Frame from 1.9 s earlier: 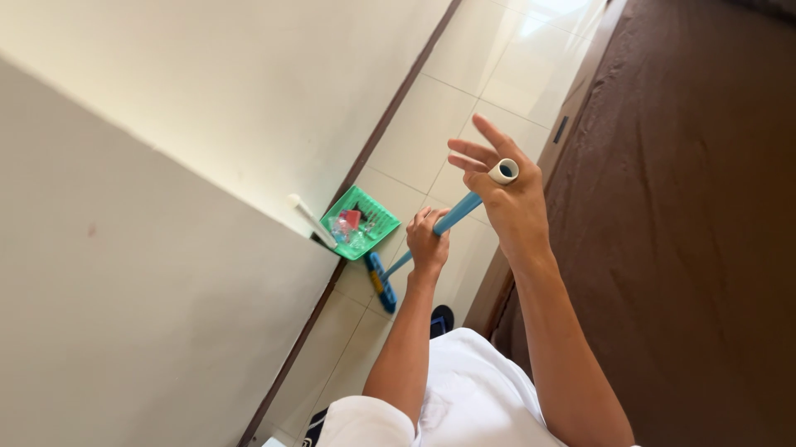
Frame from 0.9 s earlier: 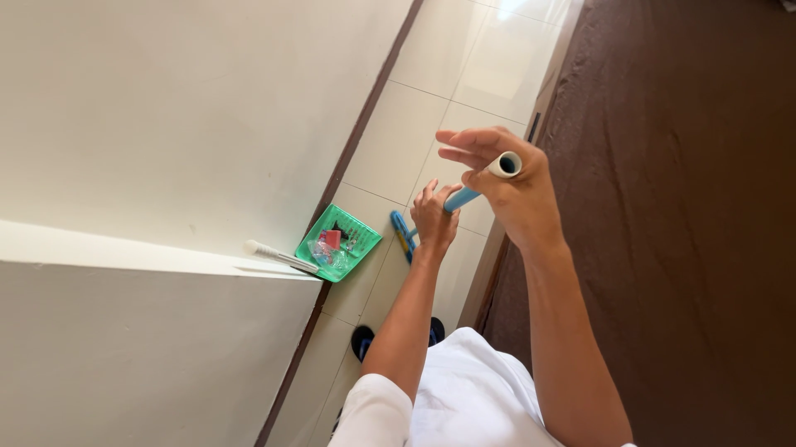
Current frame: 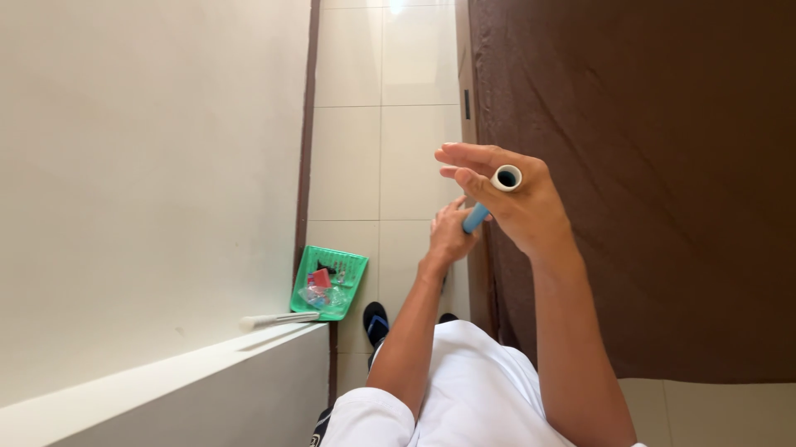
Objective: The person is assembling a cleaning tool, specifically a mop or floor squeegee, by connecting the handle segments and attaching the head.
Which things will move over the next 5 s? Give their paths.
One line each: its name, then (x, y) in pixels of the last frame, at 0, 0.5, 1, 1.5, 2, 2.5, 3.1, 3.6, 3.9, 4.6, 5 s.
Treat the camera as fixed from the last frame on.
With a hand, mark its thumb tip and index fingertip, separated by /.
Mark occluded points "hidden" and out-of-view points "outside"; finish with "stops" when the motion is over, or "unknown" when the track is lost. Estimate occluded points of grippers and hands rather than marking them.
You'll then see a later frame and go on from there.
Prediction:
blue long-handled broom: (474, 220) (404, 202) (393, 211) (360, 195) (438, 145) (431, 119) (374, 103) (303, 166) (292, 173) (273, 202) (290, 178)
left hand: (474, 231)/(488, 217) (425, 215)/(427, 190) (412, 222)/(427, 203) (383, 211)/(390, 181) (461, 165)/(463, 144) (448, 141)/(444, 131) (391, 120)/(388, 114) (320, 180)/(309, 165) (317, 176)/(305, 162) (304, 197)/(287, 184) (325, 184)/(326, 165)
right hand: (460, 171)/(451, 148) (364, 153)/(360, 130) (344, 155)/(340, 137) (306, 153)/(302, 136) (400, 81)/(391, 58) (408, 47)/(393, 34) (351, 62)/(316, 42) (271, 124)/(247, 115) (246, 141)/(217, 141) (204, 182)/(178, 175) (226, 161)/(201, 142)

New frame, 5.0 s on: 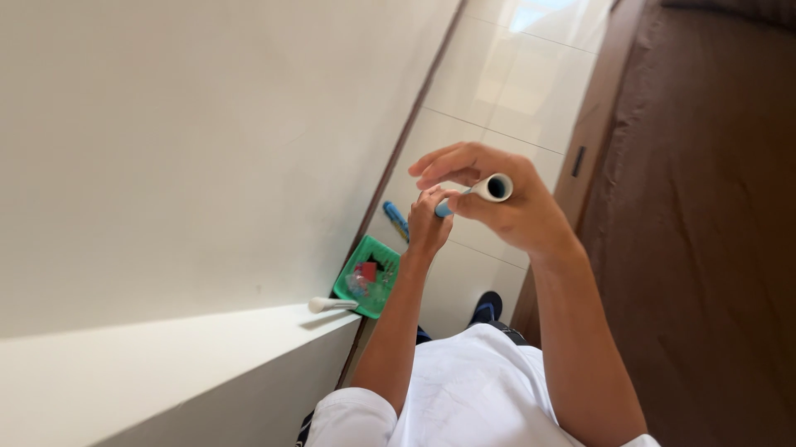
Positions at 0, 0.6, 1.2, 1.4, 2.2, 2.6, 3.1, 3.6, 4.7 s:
blue long-handled broom: (444, 209) (629, 156) (662, 139) (633, 134) (693, 135) (661, 129) (689, 112) (671, 70) (666, 54)
left hand: (447, 211)/(456, 193) (611, 171)/(609, 156) (614, 170)/(623, 149) (587, 163)/(595, 146) (641, 167)/(662, 150) (609, 163)/(622, 144) (649, 147)/(651, 133) (635, 119)/(650, 104) (645, 103)/(649, 96)
right hand: (447, 205)/(433, 179) (694, 95)/(697, 58) (752, 62)/(764, 33) (734, 55)/(743, 36) (779, 49)/(777, 39) (760, 45)/(764, 32) (762, 31)/(759, 16) outside outside

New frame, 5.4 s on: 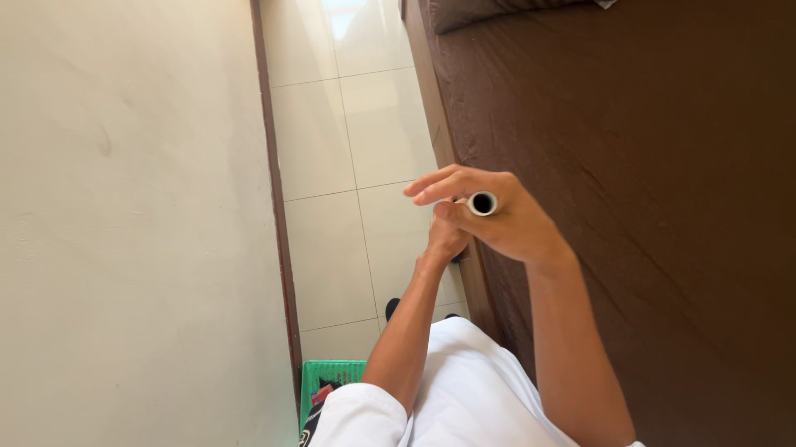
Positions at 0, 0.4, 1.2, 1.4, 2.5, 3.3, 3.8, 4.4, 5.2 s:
blue long-handled broom: (465, 216) (407, 215) (433, 208) (401, 216) (437, 107) (370, 71) (323, 105) (277, 279) (284, 422)
left hand: (479, 209)/(482, 198) (408, 224)/(414, 199) (435, 217)/(450, 198) (407, 225)/(427, 200) (445, 125)/(447, 107) (375, 109)/(374, 93) (335, 119)/(334, 120) (289, 264)/(285, 260) (290, 365)/(273, 357)
right hand: (438, 210)/(424, 200) (405, 180)/(397, 166) (400, 176)/(385, 153) (367, 186)/(355, 165) (417, 47)/(410, 24) outside (263, 62)/(255, 60) (211, 309)/(186, 318) outside

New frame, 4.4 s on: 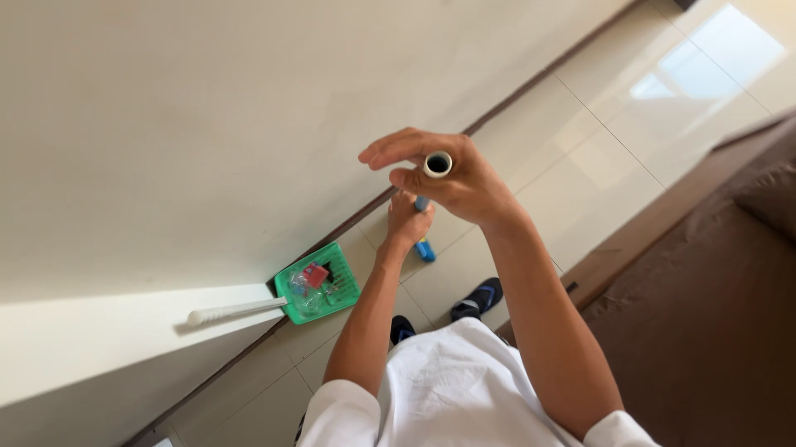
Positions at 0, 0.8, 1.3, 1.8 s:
blue long-handled broom: (422, 204) (315, 276) (283, 284) (280, 294)
left hand: (428, 200)/(429, 194) (349, 249)/(348, 231) (317, 263)/(329, 243) (312, 271)/(325, 254)
right hand: (392, 179)/(381, 167) (226, 289)/(208, 292) (194, 299)/(166, 299) (191, 318)/(166, 314)

